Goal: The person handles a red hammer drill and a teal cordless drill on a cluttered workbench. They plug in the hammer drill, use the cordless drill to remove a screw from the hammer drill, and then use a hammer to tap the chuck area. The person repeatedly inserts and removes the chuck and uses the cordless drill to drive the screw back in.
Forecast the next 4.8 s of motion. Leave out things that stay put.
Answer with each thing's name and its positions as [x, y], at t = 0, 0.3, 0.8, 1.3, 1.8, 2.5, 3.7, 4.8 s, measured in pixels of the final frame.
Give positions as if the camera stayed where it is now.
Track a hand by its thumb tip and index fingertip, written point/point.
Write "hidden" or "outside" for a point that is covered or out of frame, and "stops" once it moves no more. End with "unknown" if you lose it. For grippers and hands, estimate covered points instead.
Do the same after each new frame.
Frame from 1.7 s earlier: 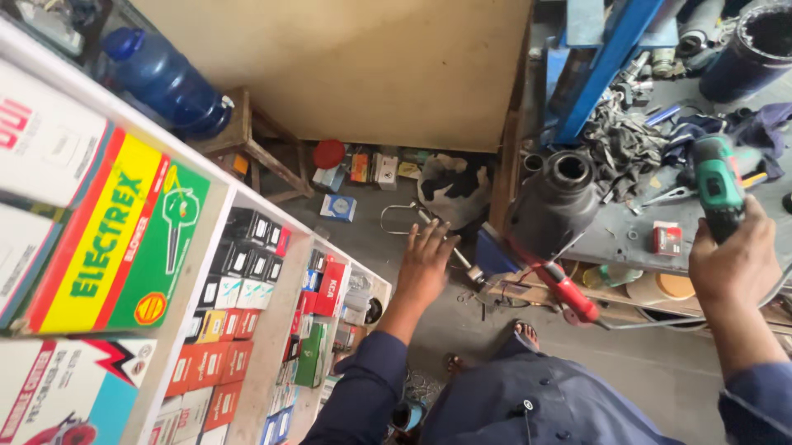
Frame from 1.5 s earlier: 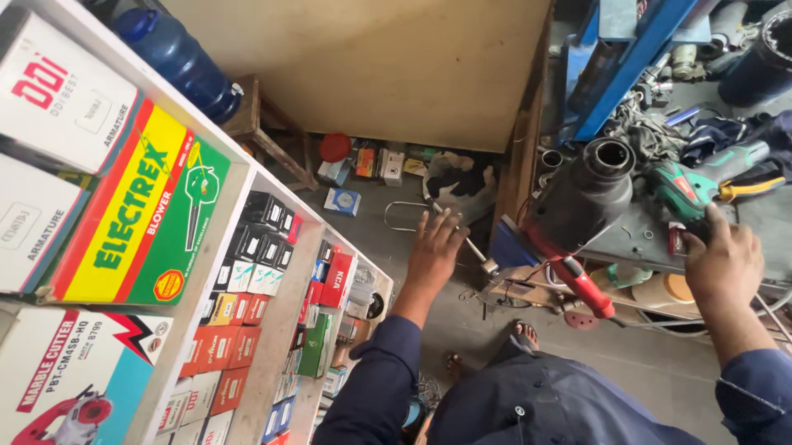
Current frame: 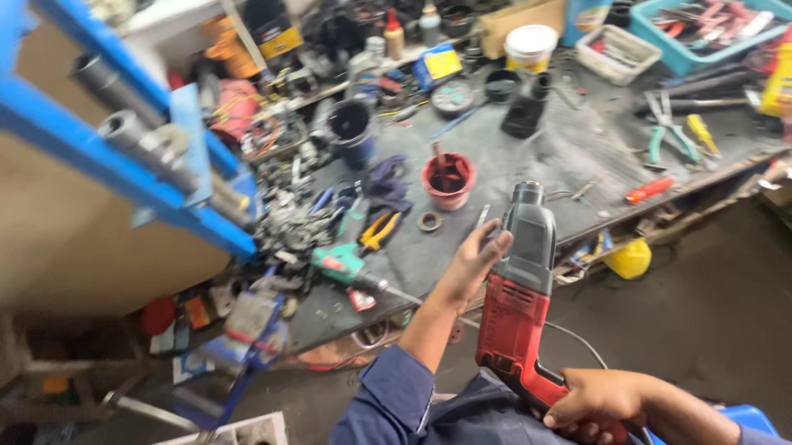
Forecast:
red hammer drill: [517, 303] [607, 262] [620, 212] [610, 197] [675, 152] [620, 158] [573, 150] [568, 155]
left hand: [506, 240]/[496, 220] [573, 261]/[550, 210] [555, 210]/[549, 204] [545, 203]/[547, 204] [600, 186]/[582, 167] [593, 177]/[578, 176] [576, 192]/[574, 175] [581, 177]/[564, 128]
right hand: [549, 421]/[564, 415] [618, 338]/[636, 319] [661, 266]/[674, 249] [661, 229]/[675, 224] [710, 183]/[708, 186] [676, 174]/[683, 170] [628, 141]/[640, 154] unknown

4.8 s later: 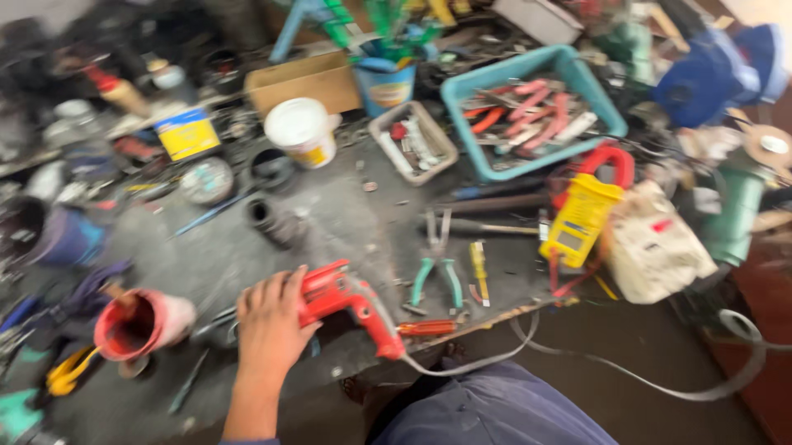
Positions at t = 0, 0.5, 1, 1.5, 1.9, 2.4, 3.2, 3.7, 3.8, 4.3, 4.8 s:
grey power cord: hidden [662, 304] [649, 317] [645, 334] [596, 330] [591, 334] [591, 335] [578, 338] [582, 335] [584, 334] [589, 335]
yellow tester screwdriver: [479, 269] [479, 269] [479, 269] [479, 269] [479, 269] [479, 269] [479, 269] [523, 263] [533, 261] [593, 252] [677, 253]
left hand: [319, 327]/[300, 267] [604, 327]/[605, 308] [641, 306]/[641, 307] [593, 355]/[596, 338] [514, 371]/[521, 362] [508, 378]/[517, 377] [500, 362]/[509, 361] [493, 263]/[480, 242] [486, 257]/[480, 235] [591, 267]/[591, 236] [657, 260]/[670, 241]

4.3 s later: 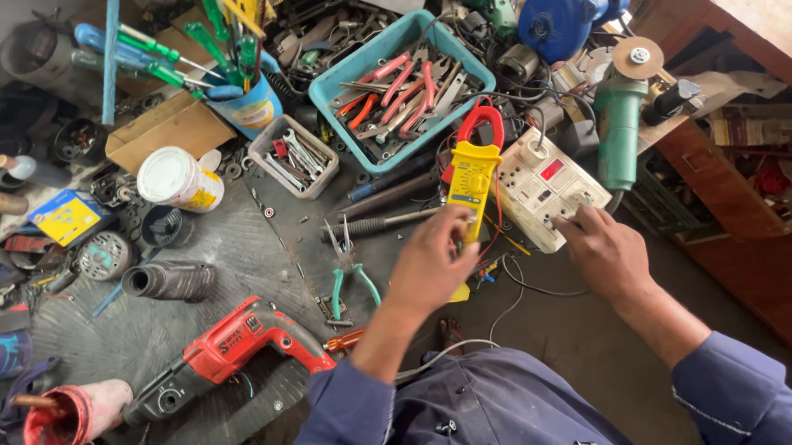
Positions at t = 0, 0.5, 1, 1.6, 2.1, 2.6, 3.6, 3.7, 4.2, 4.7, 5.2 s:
red hammer drill: [214, 356] [214, 356] [214, 356] [214, 356] [214, 356] [214, 351] [227, 343] [223, 349] [216, 350] stops
grey power cord: [517, 297] [522, 296] [522, 296] [524, 300] [469, 337] [417, 372] stops
yellow tester screwdriver: [460, 235] [540, 212] hidden hidden hidden hidden hidden [553, 211] stops
left hand: [471, 247]/[462, 216] [536, 219]/[541, 198] [546, 209]/[559, 197] [566, 213]/[565, 207] [499, 259]/[526, 217] outside outside outside outside outside outside
right hand: [573, 242]/[555, 222] [575, 238]/[557, 225] [581, 234]/[559, 221] [578, 234]/[577, 225] [501, 318]/[499, 298] [276, 356]/[267, 294] [281, 352]/[299, 315] [277, 355]/[292, 319] [274, 361]/[285, 326] [273, 360]/[286, 325] [272, 359]/[288, 317]

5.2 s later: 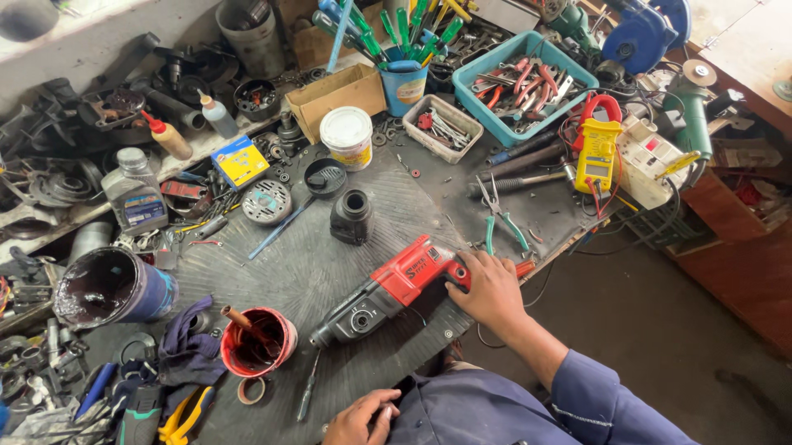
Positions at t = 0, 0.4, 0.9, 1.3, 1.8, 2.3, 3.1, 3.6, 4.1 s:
grey power cord: [542, 290] [542, 300] [541, 311] [575, 293] [582, 278] [551, 307] [483, 321] [471, 324] [471, 324]
orange-handled screwdriver: [525, 267] [525, 267] [525, 267] [537, 262] [531, 264] [511, 225] [506, 226] [478, 236] [481, 232]
left hand: [388, 410]/[394, 391] [423, 408]/[429, 393] [507, 339]/[507, 327] [532, 276]/[531, 260] [527, 280]/[523, 258] [501, 238]/[500, 219] [559, 265]/[564, 253] [474, 356]/[474, 345] [446, 353]/[446, 342]
right hand: [450, 288]/[462, 252] [449, 288]/[459, 257] [540, 305]/[529, 287] [602, 289]/[588, 275] [611, 279]/[600, 268] [610, 267]/[601, 258] [608, 259]/[599, 252] [511, 239]/[504, 231] [508, 284]/[500, 273]

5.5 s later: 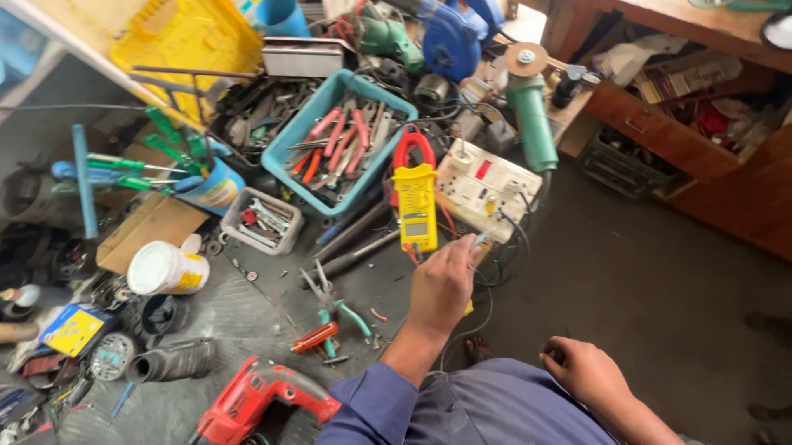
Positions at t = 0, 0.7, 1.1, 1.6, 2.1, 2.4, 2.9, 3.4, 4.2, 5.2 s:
red hammer drill: [233, 408] [233, 408] [233, 408] [233, 408] [233, 408] [233, 408] [256, 386] [261, 385] [247, 397] [268, 385]
grey power cord: [485, 319] [485, 319] [485, 319] [485, 319] [447, 339] [418, 386] stops
left hand: [477, 252]/[471, 236] [526, 219]/[528, 189] [521, 210]/[526, 190] [519, 278]/[519, 270] [400, 390]/[387, 408] outside outside outside outside [258, 437]/[217, 399]
right hand: [543, 359]/[545, 356] [564, 329]/[566, 327] [580, 306]/[582, 305] [583, 293]/[585, 290] [467, 330]/[464, 318] [354, 381]/[341, 345] [307, 380]/[303, 334] [306, 382]/[312, 334] [308, 384]/[318, 336] [318, 376]/[318, 327]

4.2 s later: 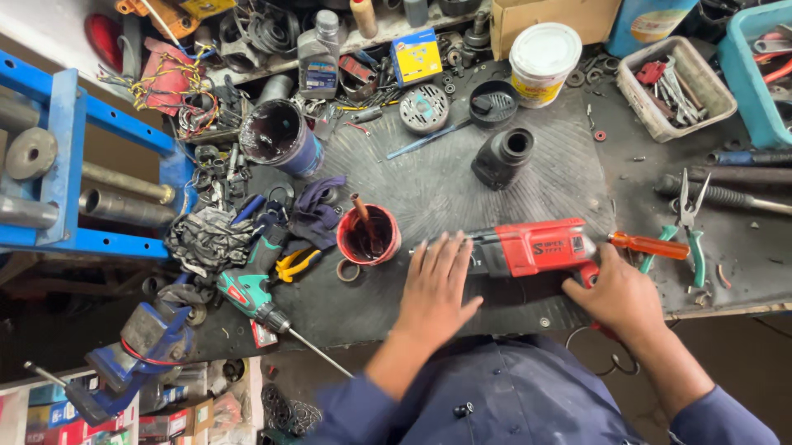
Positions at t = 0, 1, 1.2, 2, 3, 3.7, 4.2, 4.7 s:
dark blue cloth: [316, 214] [316, 214] [316, 214] [316, 214] [316, 214] [316, 214] [316, 214] [280, 215]
left hand: [473, 300]/[463, 244] [501, 288]/[489, 228] [501, 290]/[488, 230] [501, 290]/[488, 230] [422, 281]/[412, 263] [436, 297]/[418, 274] [358, 285]/[342, 277] [225, 216]/[227, 217]
right hand: [566, 283]/[602, 250] [579, 284]/[608, 242] [581, 283]/[609, 239] [583, 283]/[612, 244] [576, 285]/[608, 246] [575, 286]/[611, 241] [566, 275]/[596, 234] [550, 294]/[572, 277]

